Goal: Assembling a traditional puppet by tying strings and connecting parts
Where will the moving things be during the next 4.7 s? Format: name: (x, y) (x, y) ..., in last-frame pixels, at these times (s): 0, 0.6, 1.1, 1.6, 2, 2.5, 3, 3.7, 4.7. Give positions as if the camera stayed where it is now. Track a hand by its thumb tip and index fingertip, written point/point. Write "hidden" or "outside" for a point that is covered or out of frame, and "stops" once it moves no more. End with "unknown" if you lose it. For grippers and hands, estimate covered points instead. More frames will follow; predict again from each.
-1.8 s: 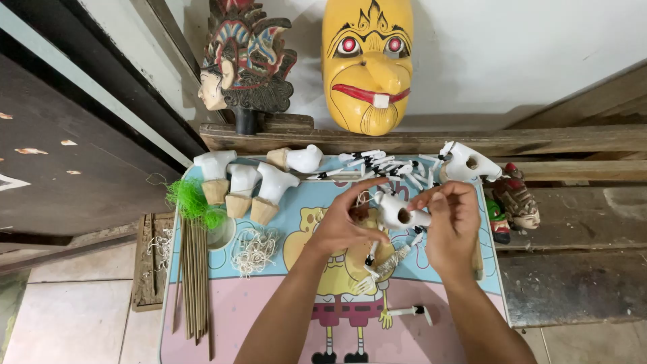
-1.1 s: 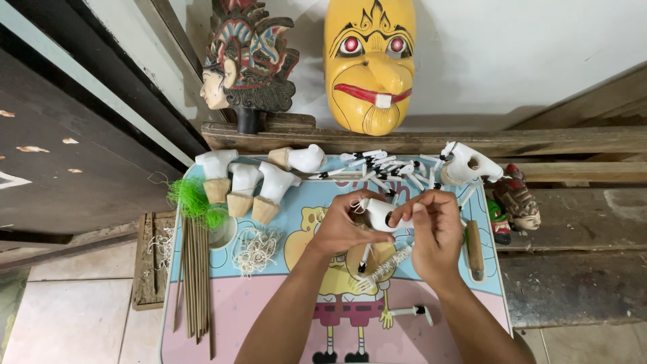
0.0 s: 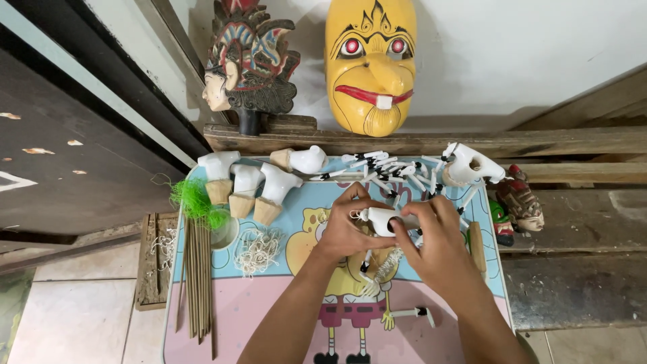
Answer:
white puppet torso with jointed arm: (382, 221) (386, 220) (385, 217) (385, 212) (384, 210) stops
left hand: (400, 237)/(389, 208) (400, 243)/(387, 203) (398, 227)/(385, 203) (398, 222)/(387, 198) (397, 219)/(383, 195) stops
right hand: (394, 225)/(404, 214) (415, 234)/(411, 226) (394, 227)/(406, 241) (394, 214)/(420, 243) (398, 210)/(420, 238) (405, 215)/(431, 237) (392, 207)/(418, 244) (422, 198)/(426, 208) (409, 211)/(405, 214)

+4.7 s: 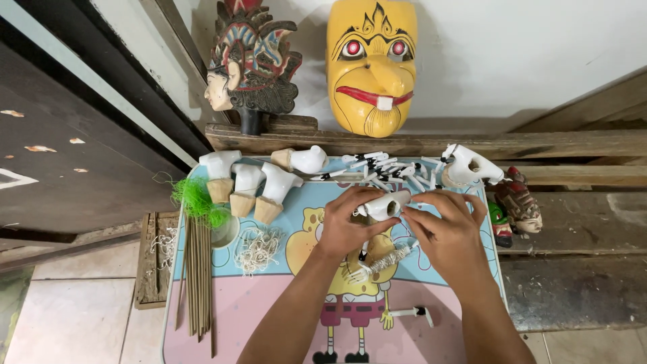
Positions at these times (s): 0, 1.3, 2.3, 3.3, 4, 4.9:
short white string: (358, 212) (360, 214) (361, 212) (359, 209) (357, 207) (353, 200)
left hand: (397, 217)/(383, 193) (397, 218)/(387, 196) (406, 227)/(387, 195) (396, 214)/(380, 192) (396, 215)/(374, 192) (393, 213)/(368, 186)
right hand: (408, 212)/(405, 215) (396, 213)/(422, 236) (400, 206)/(433, 228) (407, 199)/(432, 232) (408, 199)/(438, 229) (420, 191)/(440, 230)

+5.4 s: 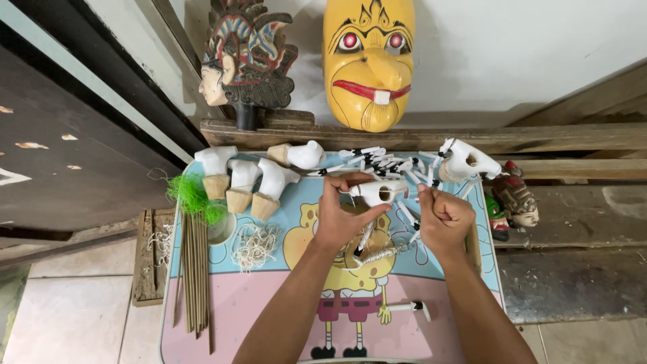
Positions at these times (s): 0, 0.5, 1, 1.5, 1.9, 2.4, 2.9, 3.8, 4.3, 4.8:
short white string: (352, 195) (353, 198) (383, 196) (379, 194) (387, 191) (387, 192) (380, 191) (377, 191) (379, 192) (388, 195)
right hand: (420, 186)/(441, 226) (412, 188)/(422, 181) (402, 205)/(395, 197) (389, 201)/(390, 199) (403, 197)/(399, 195) (408, 200)/(394, 197) (416, 194)/(408, 214) (468, 202)/(469, 214) (381, 211)/(386, 192) (393, 196)/(391, 192)

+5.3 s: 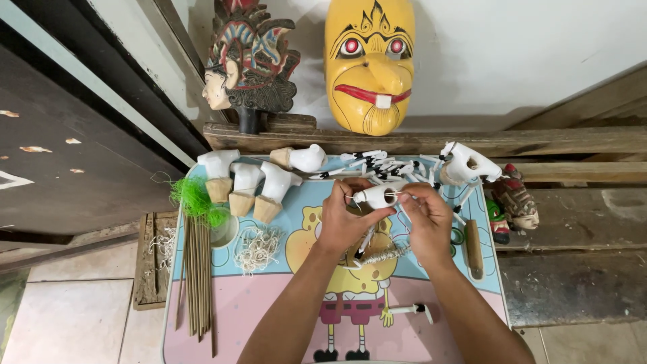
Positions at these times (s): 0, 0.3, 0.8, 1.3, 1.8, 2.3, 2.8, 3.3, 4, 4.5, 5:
short white string: (393, 194) (398, 193) (399, 192) (402, 193) (401, 191) (393, 198) (376, 198) stops
left hand: (392, 209)/(351, 201) (392, 212)/(351, 203) (392, 212)/(347, 198) (395, 213)/(353, 199) (394, 209)/(350, 193) (390, 208)/(388, 210) (367, 207)/(377, 200) (369, 201)/(378, 197) (370, 197)/(371, 197) (375, 202)/(372, 200) (373, 201)/(376, 198)
right hand: (403, 196)/(398, 195) (412, 191)/(406, 192) (410, 189)/(405, 190) (416, 188)/(411, 189) (417, 187)/(414, 190) (401, 202)/(400, 197) (381, 206)/(377, 208) (372, 212)/(371, 216) (379, 202)/(380, 205) (382, 206)/(382, 212) (378, 202)/(376, 207)

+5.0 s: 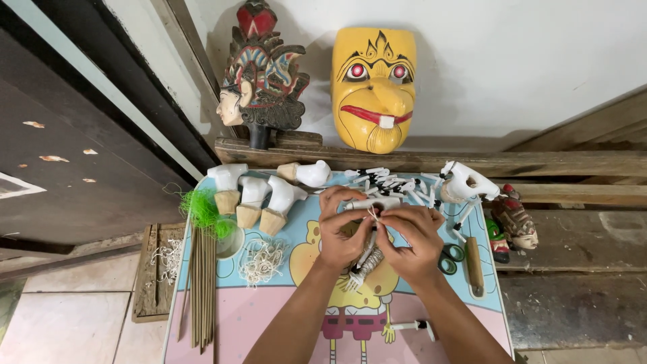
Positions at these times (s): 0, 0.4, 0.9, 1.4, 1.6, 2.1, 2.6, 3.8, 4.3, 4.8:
short white string: (374, 213) (381, 214) (379, 201) (369, 204) stops
left hand: (375, 214)/(377, 211) (384, 215)/(377, 215) (383, 212)/(380, 209) (374, 208)/(374, 200) (363, 206)/(372, 201) (367, 202)/(367, 204) (365, 206)/(366, 206) (363, 203)/(366, 203) (362, 202)/(364, 201) (365, 206)/(364, 208)
right hand: (380, 215)/(378, 219) (386, 218)/(387, 217) (385, 198)/(393, 190) (372, 215)/(376, 205) (373, 214)/(374, 206) (376, 207)/(377, 202) (376, 205)/(376, 200) (369, 200)/(371, 193) (370, 201)/(368, 199) (372, 205)/(368, 202)

